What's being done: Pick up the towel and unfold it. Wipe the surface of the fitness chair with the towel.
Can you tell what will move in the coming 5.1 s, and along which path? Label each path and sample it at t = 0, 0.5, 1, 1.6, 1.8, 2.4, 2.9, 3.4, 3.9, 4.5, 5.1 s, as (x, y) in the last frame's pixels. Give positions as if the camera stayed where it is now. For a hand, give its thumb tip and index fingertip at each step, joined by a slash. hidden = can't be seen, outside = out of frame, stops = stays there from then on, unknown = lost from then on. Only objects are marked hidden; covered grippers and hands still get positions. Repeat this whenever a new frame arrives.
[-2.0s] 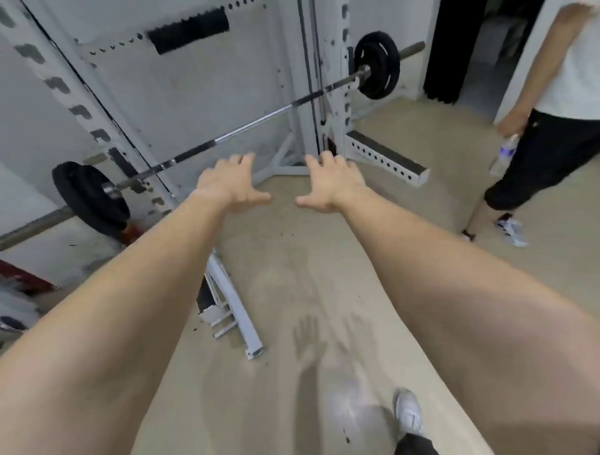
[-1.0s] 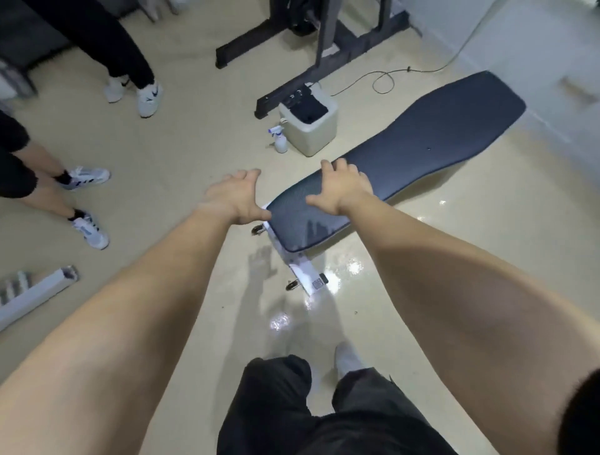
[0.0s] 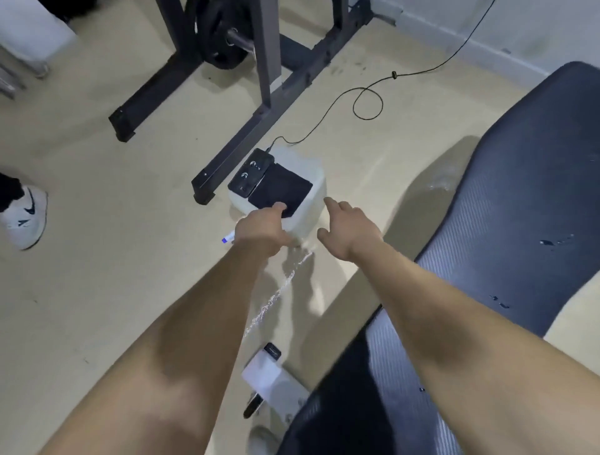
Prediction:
black towel: (281, 189) (286, 190) (312, 242) (426, 427) outside outside outside outside outside outside (388, 412)
left hand: (286, 235)/(282, 205) (284, 206)/(282, 210) (312, 228)/(313, 237) (351, 364)/(342, 388) (449, 448)/outside outside outside outside/(452, 424) outside/(456, 431) (421, 405)/(407, 427) (385, 429)/(389, 391)
right hand: (323, 226)/(329, 197) (323, 221)/(324, 207) (322, 222)/(320, 233) (470, 403)/(436, 389) outside outside outside outside outside outside/(415, 452) outside/(401, 411)

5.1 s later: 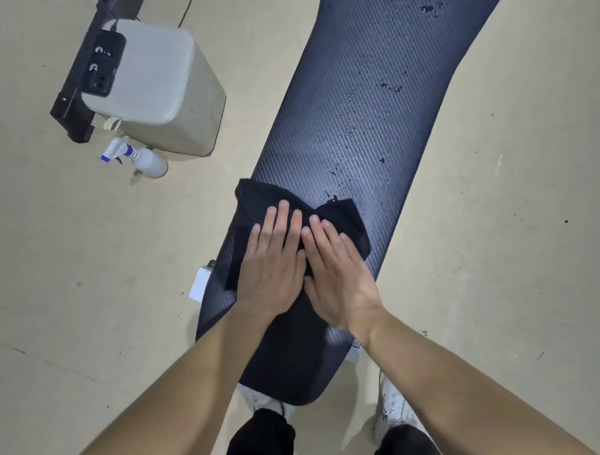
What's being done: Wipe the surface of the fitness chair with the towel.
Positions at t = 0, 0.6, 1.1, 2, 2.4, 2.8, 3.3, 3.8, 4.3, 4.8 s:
black towel: (298, 235) (318, 197) (309, 260) (359, 121) (314, 269) (284, 337) (336, 172) outside outside (345, 142)
left hand: (297, 250)/(292, 214) (313, 214)/(307, 178) (312, 275)/(300, 239) (356, 135)/(351, 101) (315, 283)/(302, 247) (281, 353)/(272, 314) (333, 182)/(327, 145) (404, 1)/outside (412, 8)/outside (338, 161)/(331, 128)
right hand: (306, 274)/(310, 228) (320, 240)/(327, 196) (324, 292)/(320, 251) (362, 149)/(367, 113) (328, 302)/(322, 260) (294, 378)/(290, 332) (342, 188)/(345, 157) outside (424, 4)/outside (350, 159)/(351, 134)

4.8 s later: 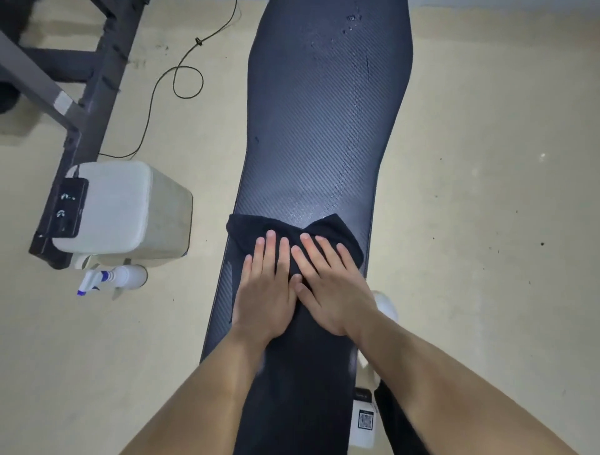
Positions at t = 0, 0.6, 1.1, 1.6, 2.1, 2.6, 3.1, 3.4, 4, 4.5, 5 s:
black towel: (293, 258) (289, 98) outside (348, 44) (346, 133) outside outside (355, 1) (323, 32) outside (319, 10)
left hand: (291, 278)/(279, 244) (288, 113)/(274, 94) outside (348, 55)/(337, 33) (347, 148)/(339, 118) (367, 10)/outside outside (354, 13)/outside (322, 44)/(312, 19) outside (321, 21)/(307, 3)
right hand: (299, 278)/(298, 248) (296, 106)/(292, 87) outside (353, 55)/(353, 40) (352, 152)/(352, 131) (374, 5)/outside outside (361, 9)/outside (326, 39)/(327, 22) outside (324, 16)/(321, 5)

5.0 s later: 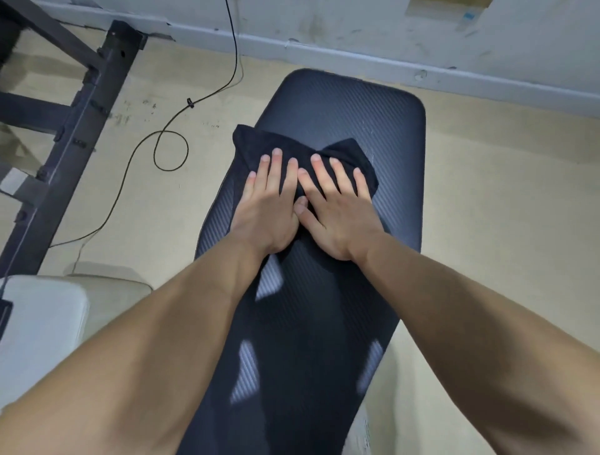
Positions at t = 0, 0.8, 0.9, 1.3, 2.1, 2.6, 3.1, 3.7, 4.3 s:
black towel: (300, 180) outside outside outside (372, 133) (365, 87) (335, 78) (372, 93) (320, 79)
left hand: (299, 196)/(287, 162) outside outside outside/(240, 437) (376, 151)/(366, 115) (373, 93)/(362, 71) (343, 63)/(322, 83) (405, 105)/(370, 84) (341, 82)/(310, 62)
right hand: (301, 203)/(305, 170) outside outside outside/(260, 453) (377, 159)/(380, 128) (375, 96)/(374, 79) (346, 69)/(344, 84) (398, 93)/(385, 86) (333, 65)/(319, 80)

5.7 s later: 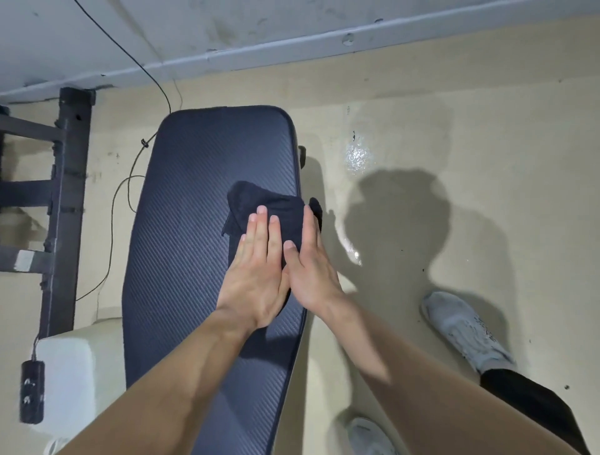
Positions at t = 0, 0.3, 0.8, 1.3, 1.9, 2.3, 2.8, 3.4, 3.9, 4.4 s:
black towel: (274, 223) (266, 151) (262, 138) (271, 277) (272, 323) (271, 184) (270, 234) (238, 441) (261, 357) (275, 249)
left hand: (282, 259)/(267, 219) (280, 185)/(266, 148) (285, 168)/(266, 132) (291, 323)/(276, 277) (280, 377)/(274, 324) (293, 225)/(279, 181) (288, 275)/(276, 230) outside/(240, 444) (269, 406)/(271, 360) (293, 291)/(286, 249)
right hand: (291, 239)/(307, 202) (286, 166)/(302, 143) (288, 149)/(302, 129) (297, 293)/(312, 258) (292, 341)/(313, 310) (294, 192)/(305, 178) (295, 247)/(305, 222) outside/(281, 412) (286, 365)/(306, 338) (297, 269)/(301, 249)

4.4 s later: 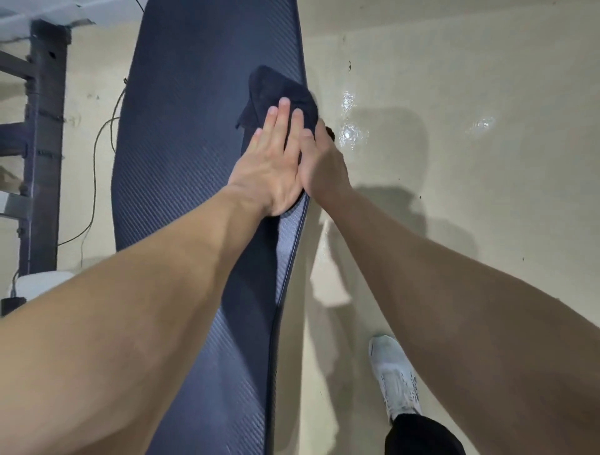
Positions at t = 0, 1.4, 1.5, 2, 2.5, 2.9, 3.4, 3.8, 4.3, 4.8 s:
black towel: (279, 113) (241, 386) (245, 341) (241, 347) outside outside (242, 374) outside outside outside
left hand: (299, 158)/(290, 113) (249, 419)/(243, 377) (253, 372)/(248, 331) (250, 380)/(246, 338) outside outside (255, 417)/(249, 377) outside outside outside
right hand: (303, 130)/(305, 127) (262, 406)/(282, 362) (267, 357)/(285, 323) (266, 370)/(276, 329) outside outside (271, 392)/(273, 372) outside outside outside

